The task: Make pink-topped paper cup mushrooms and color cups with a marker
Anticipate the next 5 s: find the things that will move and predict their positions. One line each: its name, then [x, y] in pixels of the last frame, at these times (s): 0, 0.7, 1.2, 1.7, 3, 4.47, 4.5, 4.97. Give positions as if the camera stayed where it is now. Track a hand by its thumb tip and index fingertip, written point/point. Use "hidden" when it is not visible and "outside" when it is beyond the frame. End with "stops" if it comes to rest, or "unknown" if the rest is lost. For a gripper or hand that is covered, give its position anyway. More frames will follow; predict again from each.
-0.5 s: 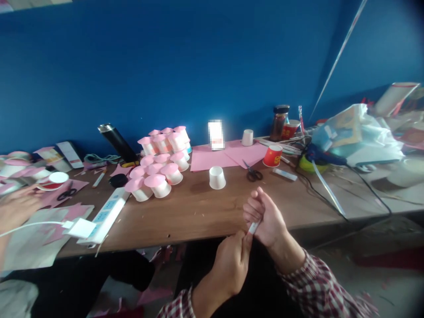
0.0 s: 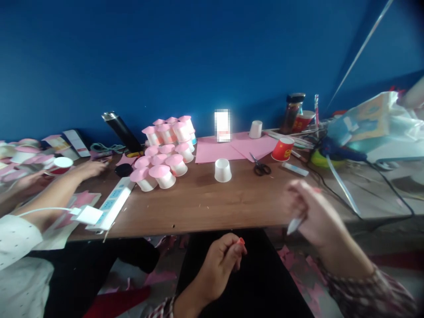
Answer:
white paper cup: [223, 170] [223, 170] [221, 168] [221, 157] [207, 150] [218, 154] stops
white marker with red end: [301, 215] [278, 183] [292, 165] hidden [243, 161] stops
red marker cap: [241, 242] hidden hidden hidden [260, 149] stops
left hand: [241, 243]/[243, 257] [232, 211]/[231, 218] [226, 179]/[215, 167] [226, 163]/[218, 154] [207, 153]/[216, 151] [211, 150]/[218, 151] stops
right hand: [302, 183]/[299, 191] [263, 185]/[263, 186] [266, 159]/[265, 159] [266, 153]/[264, 152] [236, 158]/[233, 156] [236, 161]/[233, 152] [237, 161]/[233, 153] [233, 162]/[232, 160]

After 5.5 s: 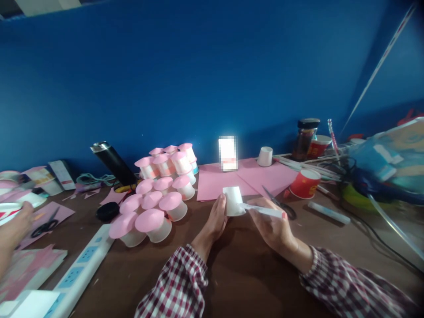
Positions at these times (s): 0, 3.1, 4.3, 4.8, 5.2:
right hand: [252, 210]/[248, 205] [252, 208]/[249, 205] [252, 207]/[248, 204] [254, 204]/[251, 204] [256, 203]/[253, 204]

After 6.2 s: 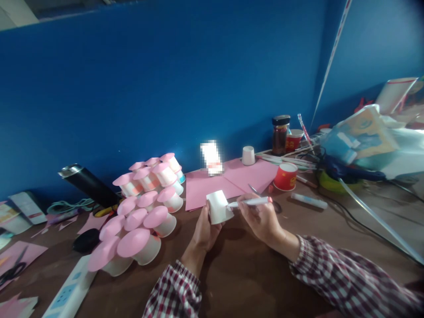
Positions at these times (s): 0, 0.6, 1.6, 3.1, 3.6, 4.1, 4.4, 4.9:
white marker with red end: [250, 202] [250, 205] [248, 212] [245, 211] [248, 206] [251, 200] [251, 203] [246, 213]
left hand: [209, 199]/[221, 196] [208, 199]/[223, 199] [203, 200]/[212, 198] unknown
right hand: [241, 204]/[238, 205] [239, 207]/[239, 210] [238, 214]/[234, 215] [235, 213]/[234, 217] [238, 209]/[237, 212] [243, 198]/[242, 206] [242, 203]/[239, 202] [237, 213]/[233, 210]

